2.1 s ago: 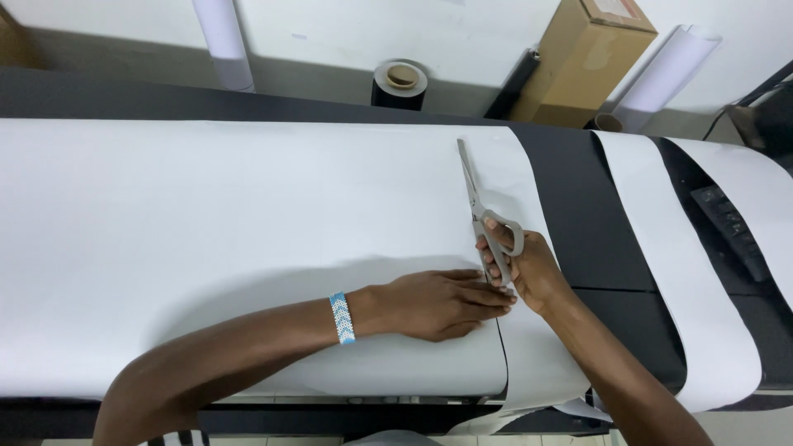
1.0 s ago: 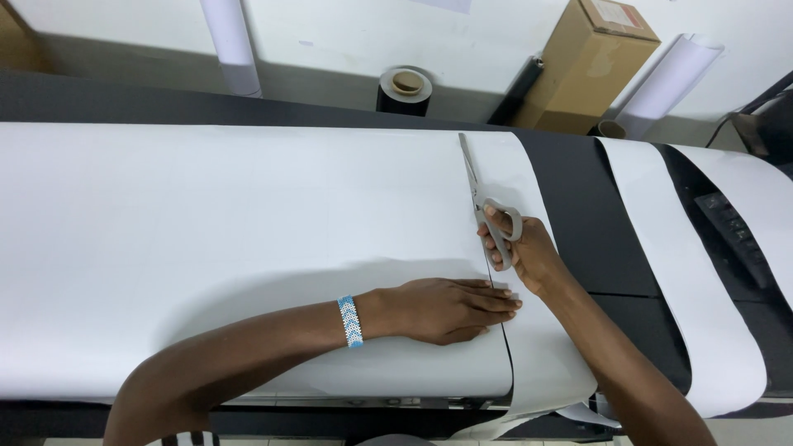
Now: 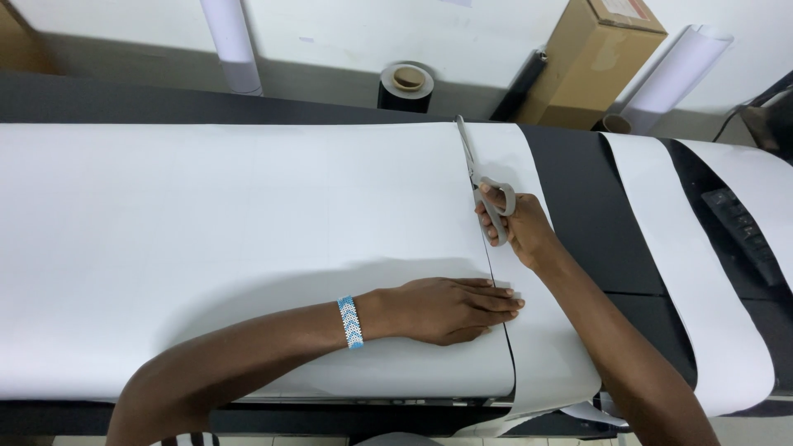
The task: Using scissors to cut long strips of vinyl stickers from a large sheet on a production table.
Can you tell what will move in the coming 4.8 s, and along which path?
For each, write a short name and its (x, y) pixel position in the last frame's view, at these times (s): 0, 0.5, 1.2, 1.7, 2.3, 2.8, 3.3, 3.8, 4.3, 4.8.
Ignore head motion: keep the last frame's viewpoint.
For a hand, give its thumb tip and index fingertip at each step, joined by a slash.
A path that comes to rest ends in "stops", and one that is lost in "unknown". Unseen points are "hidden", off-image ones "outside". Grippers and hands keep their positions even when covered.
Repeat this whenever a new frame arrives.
grey-handled scissors: (477, 178) (476, 178) (535, 173) (465, 207) (456, 200) (456, 200) (456, 200) (456, 200) (451, 197) (449, 199)
large white vinyl sheet: (242, 258) (242, 258) (244, 256) (248, 257) (274, 255) (274, 255) (274, 255) (274, 255) (274, 255) (225, 273)
long white vinyl strip: (537, 284) (537, 284) (537, 284) (537, 284) (547, 282) (573, 275) (635, 282) stops
left hand: (488, 331)/(514, 317) (488, 329)/(516, 315) (491, 325)/(513, 305) (494, 317)/(513, 290) (501, 315)/(508, 290) (497, 312)/(513, 282) (492, 303)/(511, 286) (484, 296)/(503, 293) (473, 250)/(455, 259) (420, 256)/(393, 205)
right hand: (481, 187)/(477, 210) (481, 187)/(479, 207) (525, 194)/(528, 207) (477, 238)/(480, 235) (502, 283)/(522, 253) (523, 273)/(540, 237) (585, 242)/(593, 215) (532, 249)/(527, 240) (458, 248)/(465, 238) (465, 235)/(475, 231)

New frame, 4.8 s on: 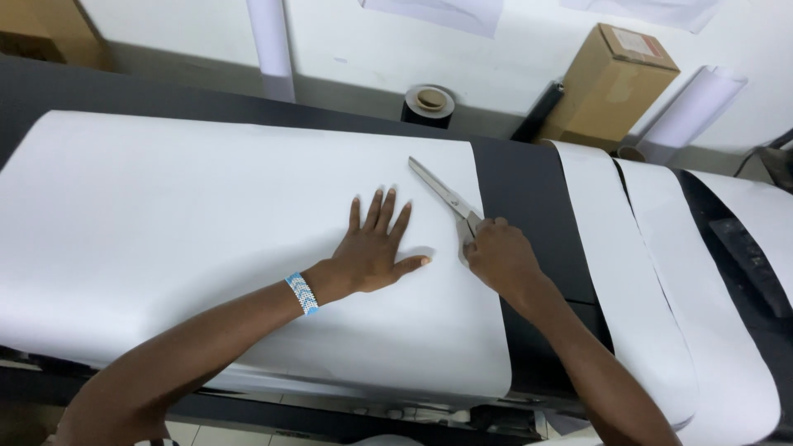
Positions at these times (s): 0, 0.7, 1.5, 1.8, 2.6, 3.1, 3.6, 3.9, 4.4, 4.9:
grey-handled scissors: (461, 208) (475, 198) (485, 186) (485, 212) (496, 211) (494, 197) (496, 206) (493, 213) (481, 214) (476, 206)
large white vinyl sheet: (254, 248) (283, 234) (285, 232) (281, 239) (292, 235) (284, 238) (279, 249) (285, 247) (282, 247) (278, 247)
left hand: (430, 256)/(408, 208) (441, 157)/(429, 126) (469, 272)/(466, 224) (461, 248)/(458, 211) (446, 207)/(454, 172) (470, 303)/(465, 246) (449, 217)/(451, 181) (463, 312)/(444, 255) (447, 213)/(438, 176) (451, 294)/(435, 239)
right hand: (474, 244)/(485, 241) (463, 241)/(469, 233) (480, 231)/(487, 221) (484, 260)/(487, 246) (494, 255)/(494, 242) (489, 243)/(493, 230) (495, 254)/(495, 240) (488, 261)/(490, 243) (482, 260)/(481, 246) (476, 250)/(477, 237)

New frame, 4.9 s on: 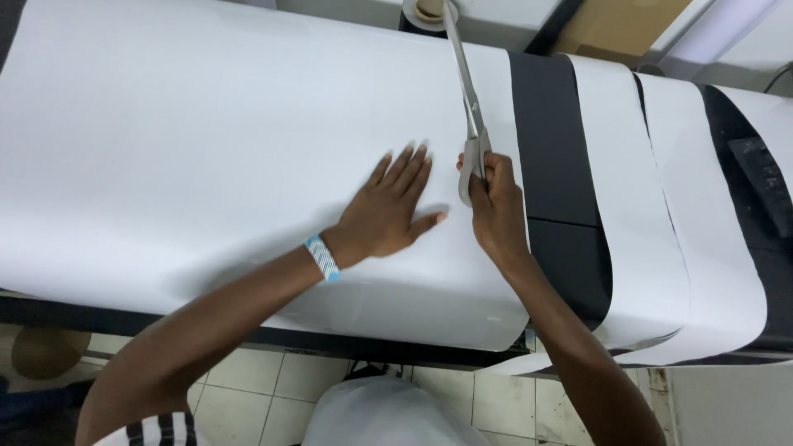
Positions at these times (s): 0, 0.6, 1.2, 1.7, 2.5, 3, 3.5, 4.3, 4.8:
grey-handled scissors: (475, 120) (468, 138) (472, 146) (473, 154) (483, 173) (490, 333) (499, 443) (458, 396) (455, 386)
large white vinyl sheet: (263, 168) (248, 159) (263, 159) (265, 185) (277, 179) (278, 173) (273, 186) stops
left hand: (446, 217)/(431, 163) (435, 247)/(427, 195) (452, 151)/(442, 107) (440, 275)/(434, 226) (418, 320)/(449, 270) (419, 304)/(437, 270) (426, 318)/(436, 310) (439, 321)/(442, 323) (439, 320)/(441, 324)
right hand: (474, 171)/(475, 158) (464, 191)/(464, 175) (466, 201)/(472, 186) (471, 204)/(471, 189) (477, 214)/(472, 203) (478, 402)/(459, 388) outside outside outside

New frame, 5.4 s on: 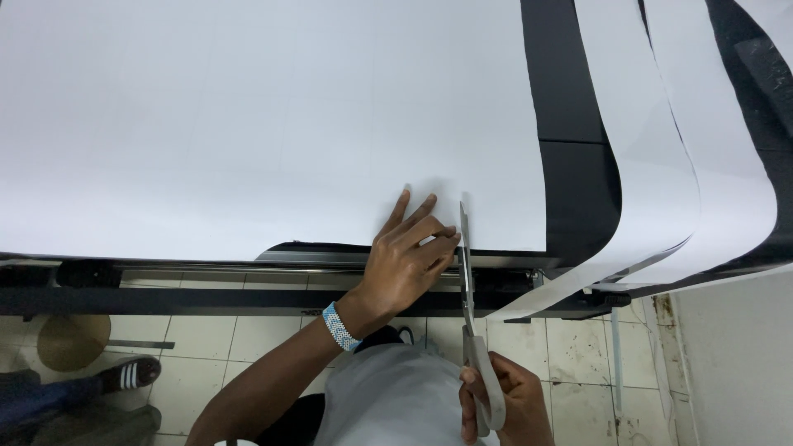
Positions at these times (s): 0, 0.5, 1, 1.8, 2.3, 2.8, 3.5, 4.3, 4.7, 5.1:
grey-handled scissors: (468, 310) (468, 307) (468, 293) (464, 277) (463, 270) (461, 274) (466, 262) (467, 239) (465, 224) (463, 210)
right hand: (462, 368)/(461, 380) (462, 365)/(464, 381) (465, 346)/(466, 368) (476, 318)/(456, 346) (489, 312)/(463, 335) (476, 315)/(451, 335) (480, 298)/(463, 326) (478, 270)/(465, 297) (478, 253)/(465, 281) (476, 237)/(464, 265)

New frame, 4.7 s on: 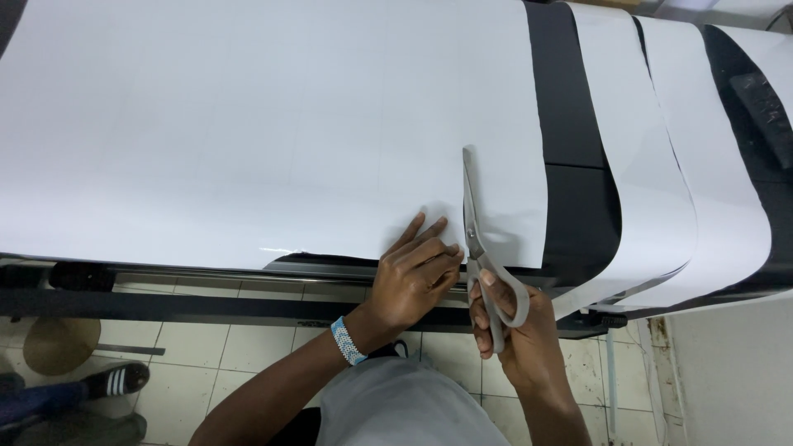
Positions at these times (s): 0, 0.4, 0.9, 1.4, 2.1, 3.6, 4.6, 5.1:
grey-handled scissors: (475, 243) (473, 229) (474, 220) (474, 213) (476, 188) (472, 126) (474, 124) (471, 112)
large white vinyl sheet: (275, 133) (275, 133) (275, 133) (275, 133) (275, 133) (277, 119) stops
left hand: (459, 259)/(460, 260) (461, 261)/(461, 261) (460, 258)/(463, 258) (465, 266)/(461, 265) (461, 268)/(463, 265) (475, 264)/(471, 254) (447, 210)/(448, 152) (446, 210)/(451, 156)
right hand: (487, 271)/(473, 299) (485, 256)/(472, 283) (485, 245)/(473, 266) (485, 240)/(472, 262) (481, 205)/(470, 230) (471, 138)/(464, 165) (471, 140)/(465, 168) (471, 125)/(463, 153)

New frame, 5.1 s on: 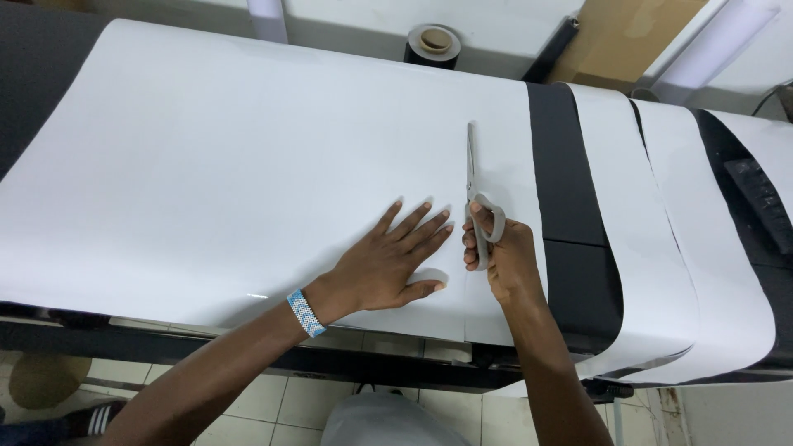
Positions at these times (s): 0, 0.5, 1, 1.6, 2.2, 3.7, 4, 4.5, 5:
grey-handled scissors: (473, 191) (472, 174) (471, 160) (472, 146) (472, 128) (477, 187) (483, 235) (485, 249) (486, 246)
left hand: (446, 285)/(453, 229) (445, 284)/(452, 230) (444, 284)/(450, 229) (443, 283)/(452, 229) (444, 284)/(452, 231) (386, 219)/(382, 169) (392, 284)/(381, 218) (440, 282)/(454, 278) (456, 301)/(483, 289)
right hand: (473, 203)/(465, 228) (476, 182)/(468, 208) (473, 169)/(467, 194) (471, 153)/(468, 176) (470, 133)/(468, 157) (472, 199)/(466, 220) (478, 253)/(471, 277) (491, 272)/(481, 298) (500, 270)/(486, 296)

